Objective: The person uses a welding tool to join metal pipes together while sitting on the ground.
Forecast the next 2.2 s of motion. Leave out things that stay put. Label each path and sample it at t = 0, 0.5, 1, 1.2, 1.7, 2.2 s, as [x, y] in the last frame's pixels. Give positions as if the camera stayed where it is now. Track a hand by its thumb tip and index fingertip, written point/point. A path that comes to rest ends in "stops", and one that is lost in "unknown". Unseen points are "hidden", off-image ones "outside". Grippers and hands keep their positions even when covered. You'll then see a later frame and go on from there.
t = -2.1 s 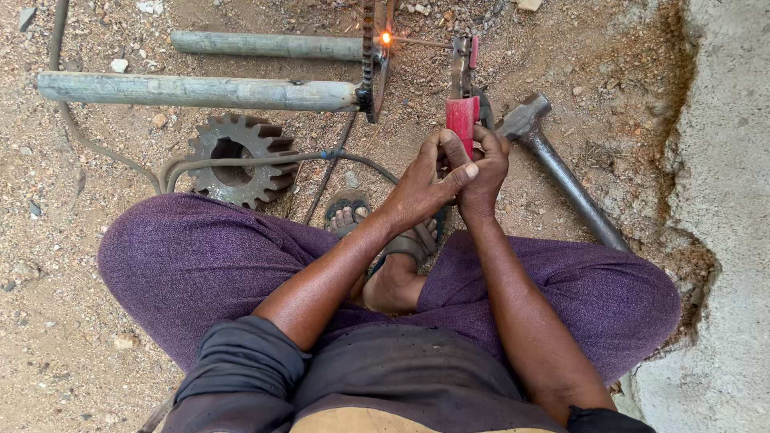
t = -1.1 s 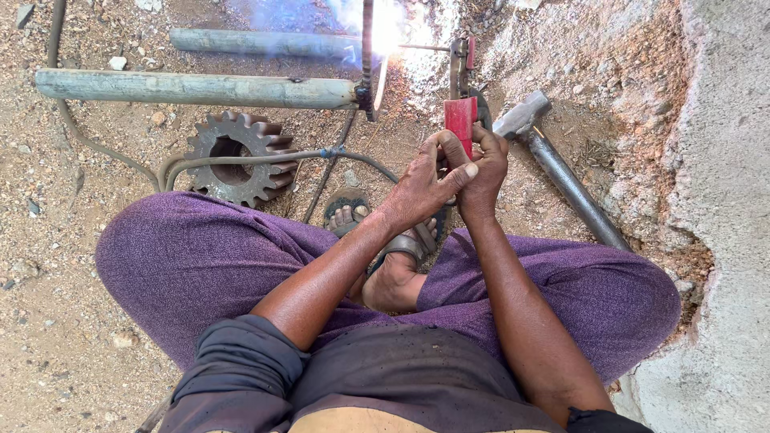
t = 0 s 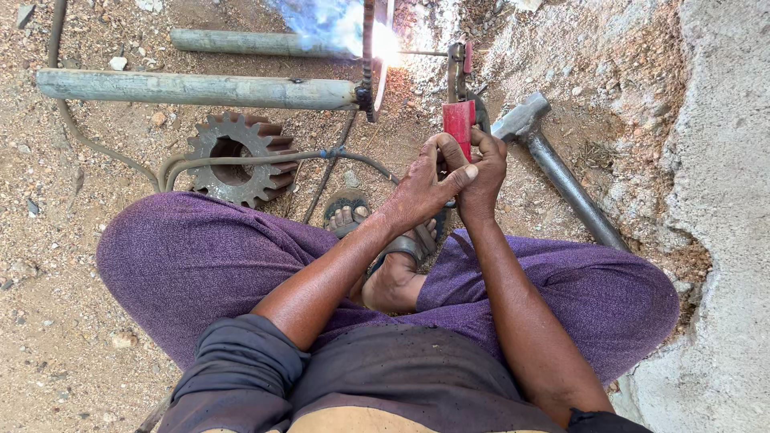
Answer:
left hand: [473, 172]/[448, 139] [475, 171]/[447, 140] [476, 171]/[451, 142] [476, 171]/[451, 146] [474, 172]/[450, 149] [465, 184]/[451, 157]

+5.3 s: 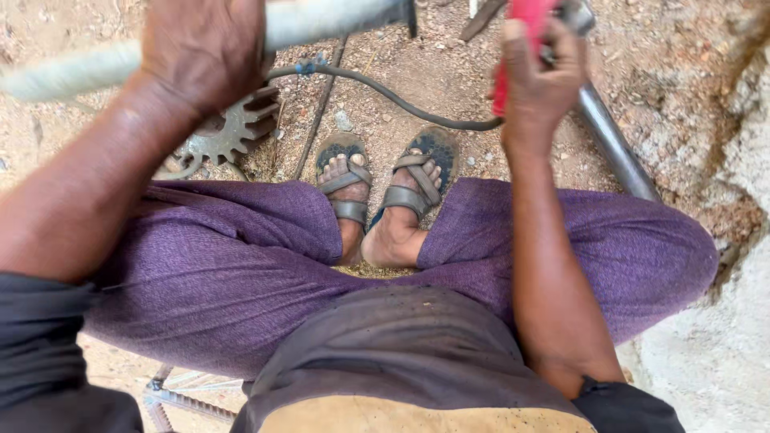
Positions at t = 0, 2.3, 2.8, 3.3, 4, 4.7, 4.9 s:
red welding electrode holder: [527, 22] [481, 65] [490, 83] [484, 81] [478, 82] stops
right hand: [517, 28]/[529, 30] [468, 90]/[483, 73] [473, 88]/[487, 74] [468, 105]/[491, 86] [460, 110]/[493, 87] stops

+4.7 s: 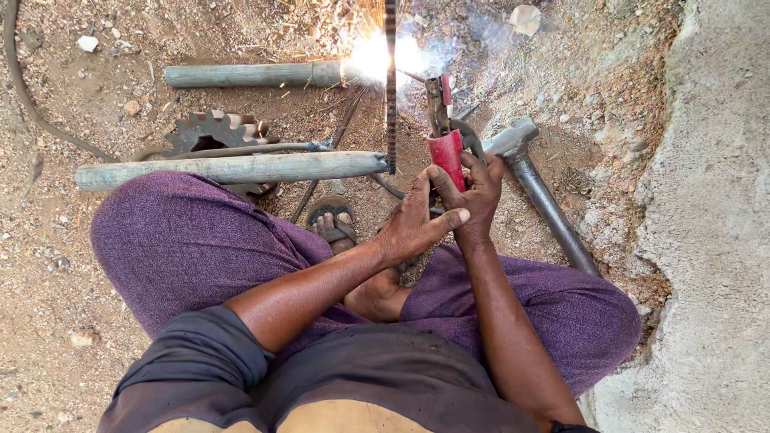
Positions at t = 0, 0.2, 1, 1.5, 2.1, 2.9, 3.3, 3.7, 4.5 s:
left hand: [465, 215]/[435, 165] [465, 218]/[437, 167] [468, 221]/[433, 167] [467, 222]/[437, 168] [466, 225]/[434, 167] [464, 226]/[430, 168] [464, 229]/[432, 167] stops

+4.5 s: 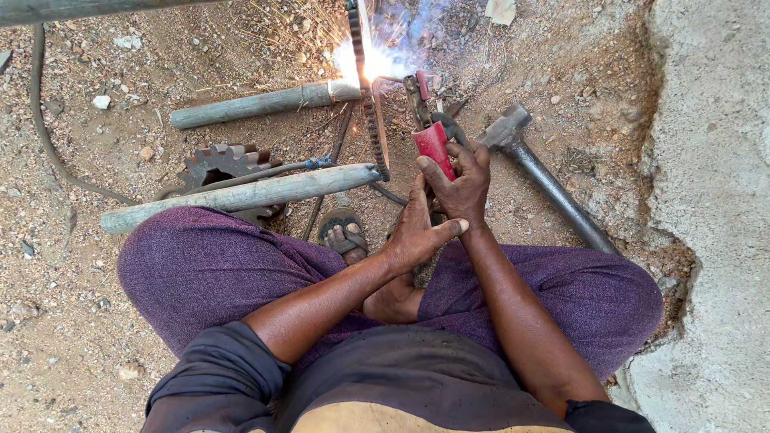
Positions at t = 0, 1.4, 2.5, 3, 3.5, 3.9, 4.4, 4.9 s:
red welding electrode holder: [431, 141] [437, 140] [446, 138] [437, 139] stops
right hand: [420, 162]/[443, 148] [434, 157]/[446, 148] [444, 154]/[449, 151] [434, 156]/[442, 154] [435, 156]/[442, 154] [433, 156]/[441, 156] stops

